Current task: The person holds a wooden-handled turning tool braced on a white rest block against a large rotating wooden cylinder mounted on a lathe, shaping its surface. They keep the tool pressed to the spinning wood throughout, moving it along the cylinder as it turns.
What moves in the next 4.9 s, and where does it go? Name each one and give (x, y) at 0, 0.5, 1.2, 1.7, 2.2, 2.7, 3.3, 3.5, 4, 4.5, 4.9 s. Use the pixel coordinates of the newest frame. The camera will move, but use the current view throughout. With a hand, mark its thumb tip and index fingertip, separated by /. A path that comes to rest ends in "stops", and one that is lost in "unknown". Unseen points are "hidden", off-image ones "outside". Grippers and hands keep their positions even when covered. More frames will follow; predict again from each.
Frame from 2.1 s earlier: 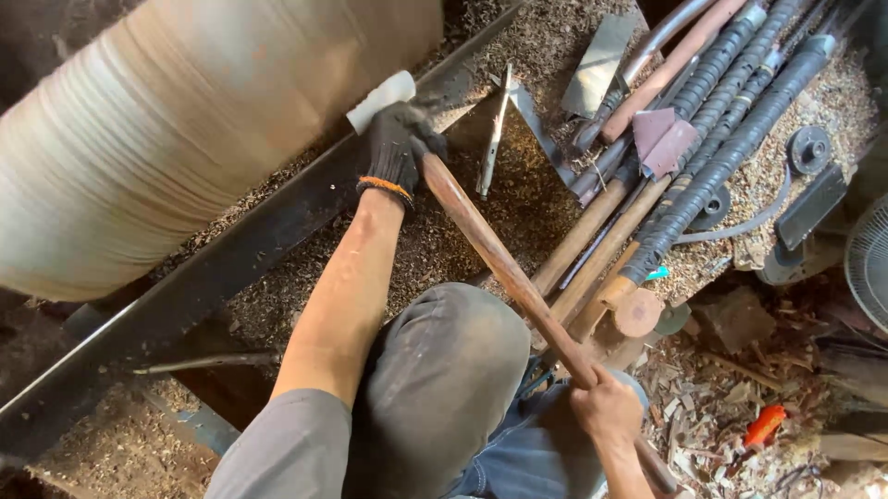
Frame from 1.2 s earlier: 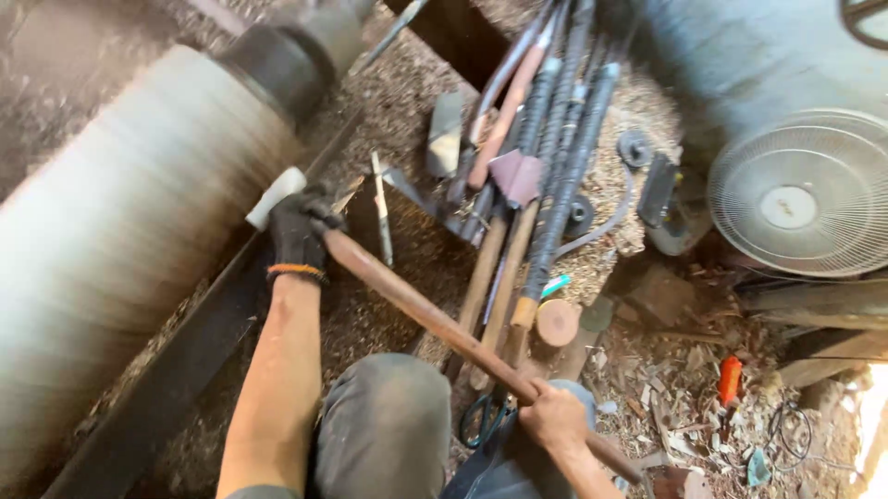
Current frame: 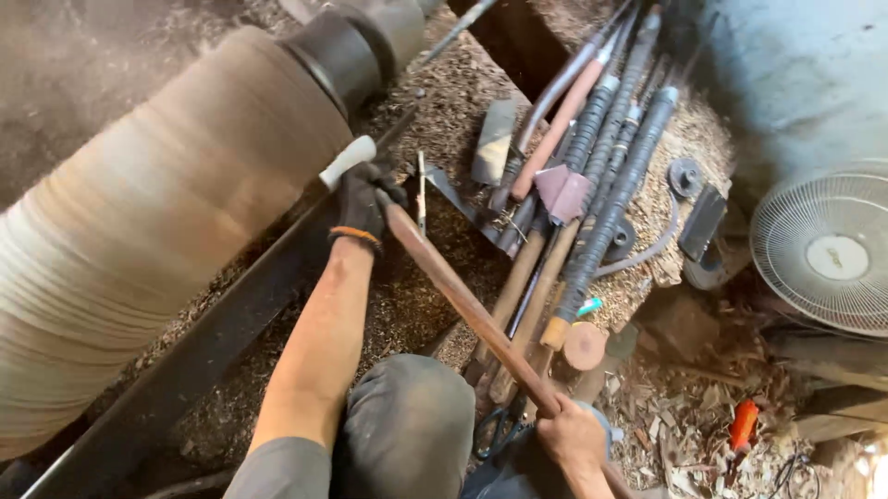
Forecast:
long wooden-handled turning tool: (458, 295) (462, 290) (455, 299) (450, 305) (444, 311) (438, 313) (430, 318) (427, 320) (407, 327) (411, 320) (418, 318)
small white block: (347, 161) (350, 161) (323, 184) (310, 191) (295, 200) (289, 210) (280, 226) (277, 232) (260, 248) (274, 233) (279, 228)
left hand: (373, 167)/(374, 169) (382, 163)/(385, 164) (357, 182)/(367, 178) (343, 192)/(351, 190) (321, 198)/(328, 205) (322, 209)/(335, 198) (316, 222)/(314, 226) (315, 227)/(313, 227) (296, 239)/(299, 236) (309, 229)/(316, 226) (312, 224)/(315, 230)
right hand: (548, 416)/(550, 397) (551, 412)/(556, 397) (556, 411)/(560, 395) (556, 411)/(558, 388) (553, 409)/(555, 386) (554, 410)/(554, 385) (555, 411)/(552, 387) (557, 413)/(553, 389) (552, 427)/(552, 410) stops

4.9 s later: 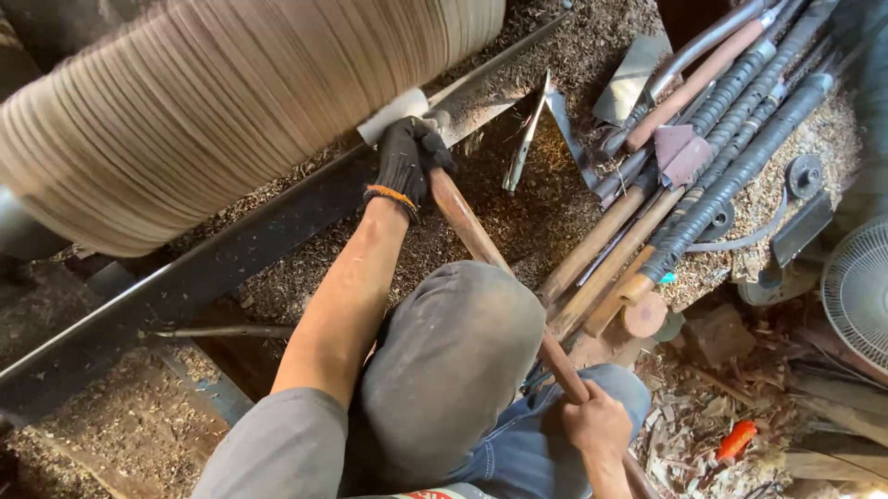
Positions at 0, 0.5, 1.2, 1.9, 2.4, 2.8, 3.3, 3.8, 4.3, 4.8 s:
long wooden-handled turning tool: (490, 254) (493, 251) (482, 254) (476, 253) (469, 246) (469, 251) (459, 242) stops
small white block: (393, 115) (401, 109) (386, 121) (375, 127) (371, 128) (369, 130) (365, 134) (365, 133) (368, 130) (362, 135)
left hand: (425, 123)/(427, 129) (437, 121)/(432, 128) (422, 131)/(416, 139) (412, 133)/(423, 130) (409, 135)/(415, 135) (408, 137)/(415, 135) (404, 138)/(418, 133) (405, 138)/(415, 133) stops

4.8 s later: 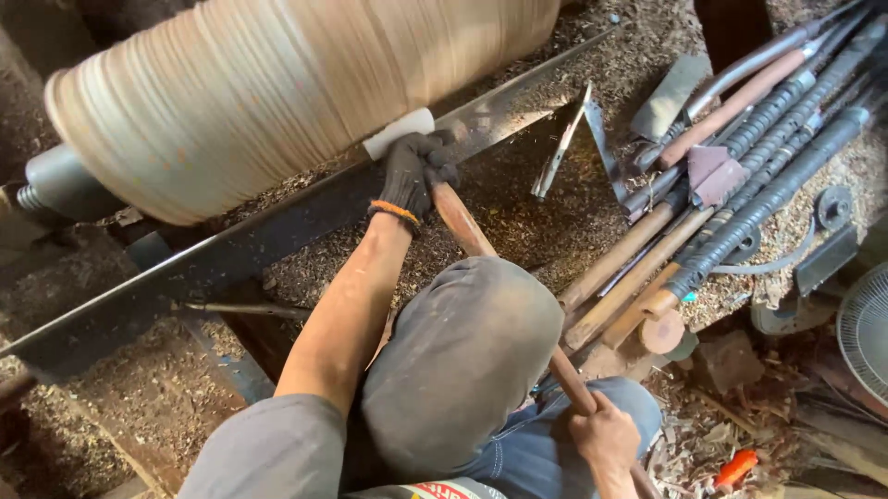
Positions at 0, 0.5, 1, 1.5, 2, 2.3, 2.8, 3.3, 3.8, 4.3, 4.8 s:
long wooden-handled turning tool: (480, 248) (489, 248) (497, 246) (507, 247) (463, 239) (470, 244) (461, 245) (464, 246) (460, 245) stops
small white block: (398, 132) (411, 128) (419, 127) (437, 125) (397, 136) (399, 133) (389, 139) (396, 137) (388, 136) (377, 143) (385, 141)
left hand: (436, 139)/(444, 137) (447, 138)/(456, 135) (447, 134)/(452, 140) (465, 136)/(474, 134) (435, 146)/(446, 142) (435, 143)/(447, 140) (429, 148)/(436, 147) (430, 145)/(441, 141) (422, 146)/(435, 144) (416, 149)/(427, 146) (422, 152)/(433, 148)
right hand: (582, 410)/(587, 395) (581, 408)/(586, 398) (586, 407)/(592, 395) (581, 412)/(588, 396) (561, 425)/(568, 411) (562, 421)/(570, 411) (562, 430)/(569, 408) (561, 427)/(566, 415) stops

